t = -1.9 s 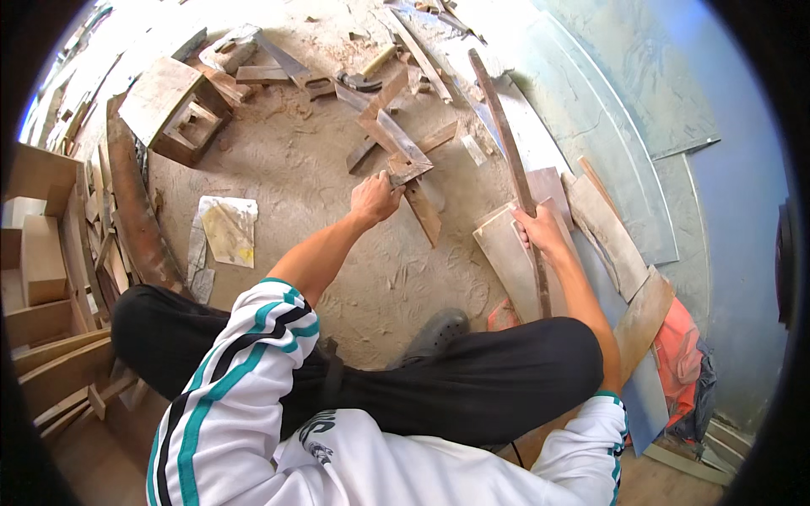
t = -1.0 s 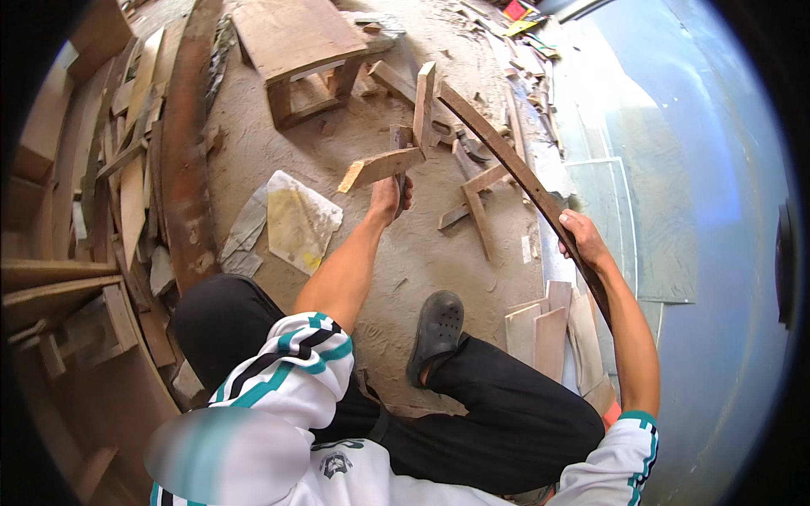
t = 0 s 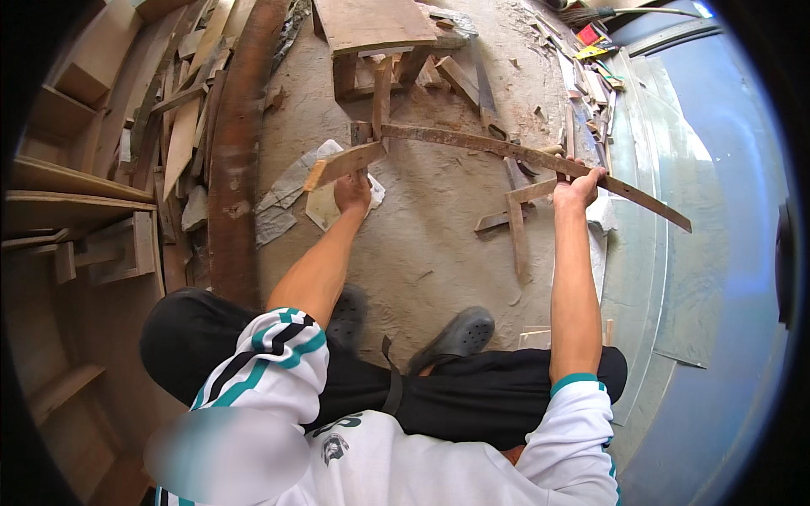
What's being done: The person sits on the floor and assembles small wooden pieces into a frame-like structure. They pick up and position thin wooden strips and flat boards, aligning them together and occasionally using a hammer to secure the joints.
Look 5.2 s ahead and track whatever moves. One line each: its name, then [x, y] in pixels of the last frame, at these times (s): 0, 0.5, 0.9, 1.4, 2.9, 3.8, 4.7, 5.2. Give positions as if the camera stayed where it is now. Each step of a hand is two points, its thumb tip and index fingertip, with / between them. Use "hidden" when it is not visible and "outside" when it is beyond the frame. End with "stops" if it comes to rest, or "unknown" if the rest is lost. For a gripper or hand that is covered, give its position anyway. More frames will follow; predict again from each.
long dark wooden strip: [538, 157] [524, 186] [521, 214] [523, 209] [496, 201] [504, 209] [511, 217] [498, 213]
crossed wooden leg frame: [373, 145] [378, 161] [396, 182] [395, 176] [391, 169] [387, 178] [376, 172] [378, 173]
left hand: [362, 165]/[364, 179] [359, 183]/[362, 179] [379, 185]/[378, 191] [391, 145]/[384, 141] [402, 167]/[391, 145] [393, 177]/[393, 148] [366, 134]/[383, 165] [377, 149]/[386, 167]
right hand: [607, 172]/[591, 166] [589, 201]/[576, 202] [590, 225]/[574, 226] [586, 220]/[572, 217] [526, 202]/[527, 219] [454, 200]/[461, 183] [447, 200]/[448, 178] [445, 201]/[449, 182]

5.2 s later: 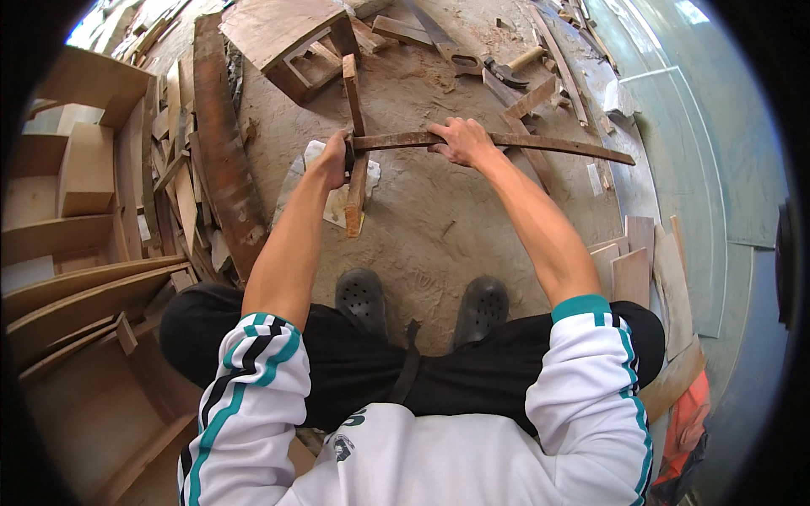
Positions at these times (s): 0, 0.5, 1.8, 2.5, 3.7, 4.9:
crossed wooden leg frame: [513, 116] [513, 116] [513, 116] [513, 116] [504, 122] [525, 133]
left hand: [347, 131]/[365, 143] [364, 132]/[374, 147] [334, 128]/[353, 144] [347, 137]/[334, 157] [354, 135]/[333, 155] [363, 135]/[353, 153]
right hand: [436, 149]/[433, 130] [438, 151]/[439, 131] [428, 149]/[421, 130] [425, 154]/[422, 134] [535, 173]/[545, 178] [544, 181]/[559, 180]

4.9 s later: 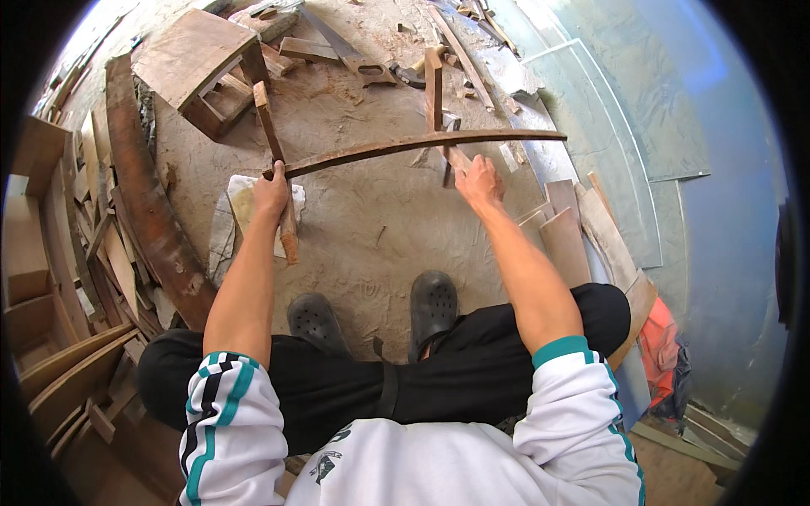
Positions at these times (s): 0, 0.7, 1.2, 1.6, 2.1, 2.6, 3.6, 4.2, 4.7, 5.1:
long dark wooden strip: [424, 140] [426, 144] [428, 145] [430, 150] [433, 152] [435, 154] [430, 155] [440, 156] stops
crossed wooden leg frame: [438, 130] [439, 136] [442, 135] [474, 141] [477, 143] stops
right hand: [463, 171]/[476, 167] [460, 174]/[473, 172] [449, 166]/[459, 170] [479, 171]/[488, 168] [480, 174]/[489, 175] [483, 175]/[490, 180] [479, 163]/[487, 170] [491, 151]/[494, 161] stops

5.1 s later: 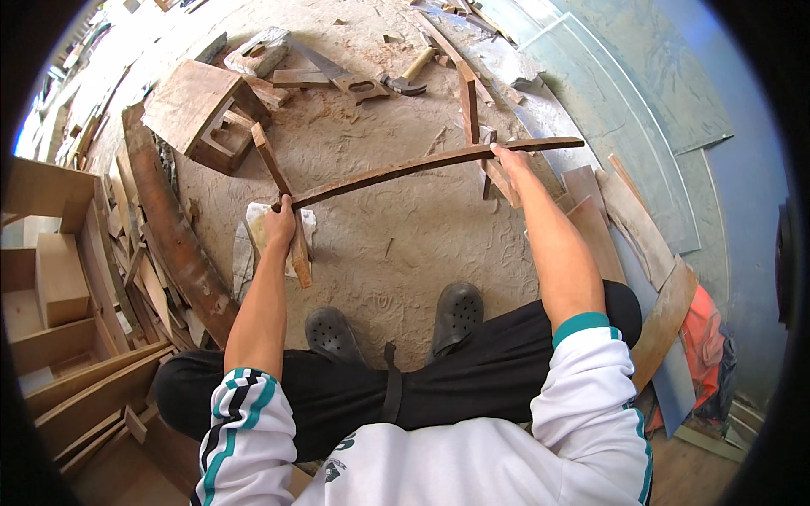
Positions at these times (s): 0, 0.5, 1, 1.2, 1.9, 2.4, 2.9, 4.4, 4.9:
long dark wooden strip: [438, 159] [437, 161] [432, 160] [436, 161] [438, 158] [459, 163] [449, 161] [406, 169] [406, 169]
crossed wooden leg frame: [291, 210] [292, 210] [288, 212] [294, 211] [285, 211] [294, 209] [288, 214] [301, 204] [306, 232]
grey-brown plywood board: [554, 218] [554, 218] [554, 218] [554, 218] [554, 218] [554, 218] [560, 260] [329, 179] [290, 206]
left hand: [288, 193]/[279, 216] [288, 195]/[282, 216] [286, 194]/[275, 215] [289, 193]/[282, 212] [286, 195]/[276, 214] [286, 194]/[259, 188] [284, 194]/[261, 185] [299, 190]/[284, 182] [305, 188]/[288, 180]
right hand: [488, 145]/[504, 155] [489, 145]/[500, 154] [487, 142]/[488, 163] [485, 143]/[487, 165] [477, 148]/[490, 167] [551, 233]/[547, 242] [563, 272]/[554, 277] [390, 125]/[397, 124] [340, 157]/[334, 158]

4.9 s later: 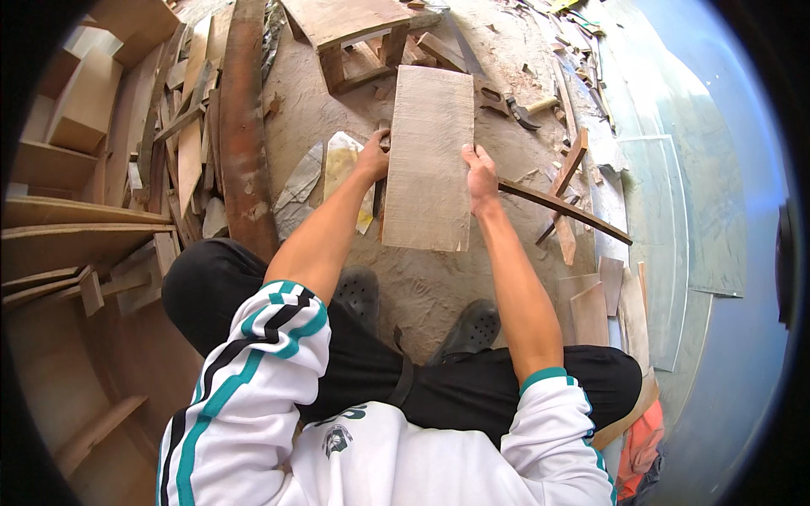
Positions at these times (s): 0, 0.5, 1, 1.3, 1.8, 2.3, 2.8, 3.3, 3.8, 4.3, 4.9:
crossed wooden leg frame: [380, 187] [382, 191] [385, 185] [397, 140] [401, 137] [401, 138] [382, 185] [383, 149] hidden hidden hidden
grey-brown plywood board: [429, 159] [423, 158] [416, 156] [420, 155] [416, 152] [412, 152] [420, 151] [432, 155] [413, 150] [417, 151] [414, 156]
left hand: [406, 149]/[388, 132] [404, 146]/[388, 131] [408, 150]/[391, 132] [406, 148]/[392, 133] [409, 149]/[395, 134] [409, 149]/[394, 133] [409, 152]/[390, 131] [408, 158]/[389, 132] [400, 152]/[398, 144] [396, 155]/[396, 148] [402, 113]/[365, 124]
right hand: [466, 144]/[455, 140] [466, 145]/[455, 142] [465, 149]/[456, 145] [473, 152]/[465, 149] [475, 151]/[466, 147] [452, 151]/[464, 145] [444, 150]/[454, 145] [441, 149]/[455, 146] [425, 144]/[430, 140] [421, 145]/[438, 142] [416, 144]/[435, 143]

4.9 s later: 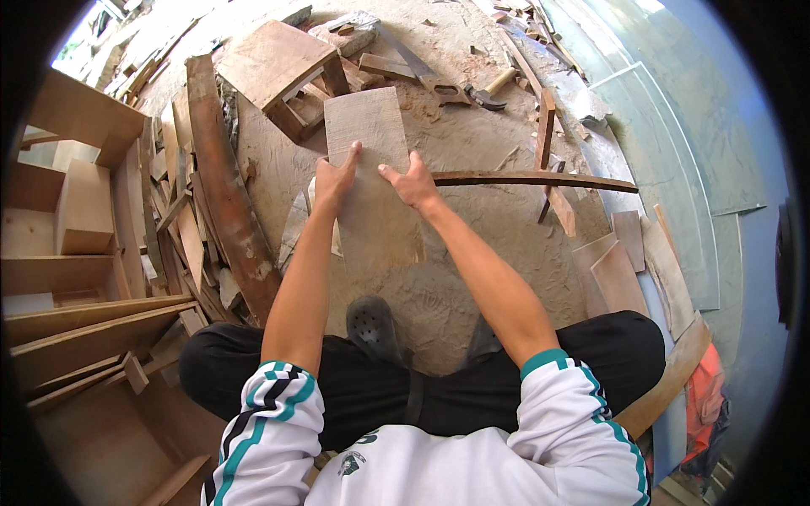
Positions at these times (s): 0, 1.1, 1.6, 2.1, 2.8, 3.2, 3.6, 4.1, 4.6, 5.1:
grey-brown plywood board: [373, 183] [371, 177] [348, 178] [362, 178] stops
pinkish plywood board: [620, 281] [620, 281] [615, 290] [672, 241] [457, 166] [452, 171] [451, 170] [455, 169] [465, 170] [466, 171]
left hand: [357, 143]/[334, 162] [356, 141]/[337, 171] [328, 144]/[318, 174] [340, 145]/[329, 177] [352, 142]/[334, 171] stops
right hand: [380, 168]/[403, 159] [613, 165]/[604, 174] [606, 282]/[593, 282] [661, 233]/[660, 242] [492, 183]/[485, 179] [484, 187]/[479, 184] [481, 183]/[476, 181] [480, 185]/[475, 183] [489, 185]/[484, 183] [489, 186]/[485, 188]

